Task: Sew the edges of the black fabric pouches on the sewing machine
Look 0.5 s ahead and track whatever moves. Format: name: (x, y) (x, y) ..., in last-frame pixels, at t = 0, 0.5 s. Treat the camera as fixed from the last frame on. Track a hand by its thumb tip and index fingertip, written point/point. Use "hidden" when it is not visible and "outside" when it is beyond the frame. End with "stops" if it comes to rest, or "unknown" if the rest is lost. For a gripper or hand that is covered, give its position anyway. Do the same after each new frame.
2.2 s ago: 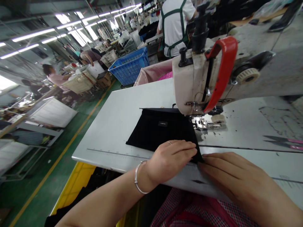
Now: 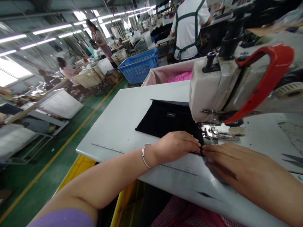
black fabric pouch: (168, 122) (169, 112)
left hand: (194, 150)/(200, 152) (193, 132)/(198, 136)
right hand: (213, 162)/(203, 156) (210, 152)/(202, 141)

